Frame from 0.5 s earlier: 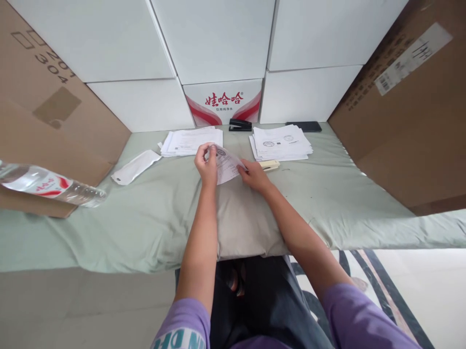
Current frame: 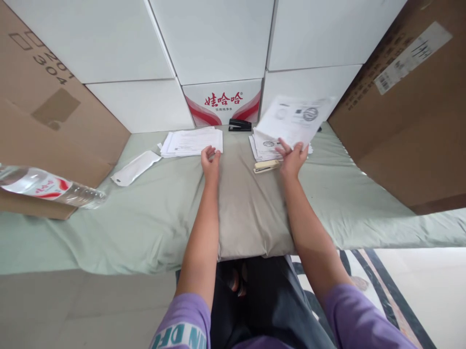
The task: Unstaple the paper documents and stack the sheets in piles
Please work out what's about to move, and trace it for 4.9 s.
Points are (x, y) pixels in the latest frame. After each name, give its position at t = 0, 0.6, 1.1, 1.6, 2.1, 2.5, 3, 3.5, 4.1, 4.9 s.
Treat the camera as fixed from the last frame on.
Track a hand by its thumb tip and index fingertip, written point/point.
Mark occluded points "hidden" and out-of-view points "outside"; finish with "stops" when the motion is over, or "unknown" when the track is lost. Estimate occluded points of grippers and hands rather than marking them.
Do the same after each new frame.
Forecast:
white printed sheet with round stamps: (295, 120) (277, 133) (282, 133) (280, 134) (280, 135) (280, 137) stops
white stapled paper document: (196, 142) (196, 142) (196, 142) (196, 142) (196, 142) (196, 142) (196, 142) (196, 142) (211, 137) (225, 144)
left hand: (218, 149)/(211, 146) (225, 154)/(222, 150) (226, 154)/(223, 151) (226, 154)/(224, 151) (226, 154)/(224, 151) (217, 155)/(218, 153) (208, 156)/(209, 153) (217, 153)/(219, 148) (206, 131)/(200, 140) (221, 137)/(212, 140)
right hand: (300, 139)/(299, 131) (272, 146)/(269, 148) (277, 145)/(272, 147) (276, 145)/(271, 148) (273, 147)/(270, 145) (270, 146)/(265, 144) (216, 174)/(216, 173) (217, 174)/(215, 172) (218, 162)/(221, 154) (215, 160)/(224, 146)

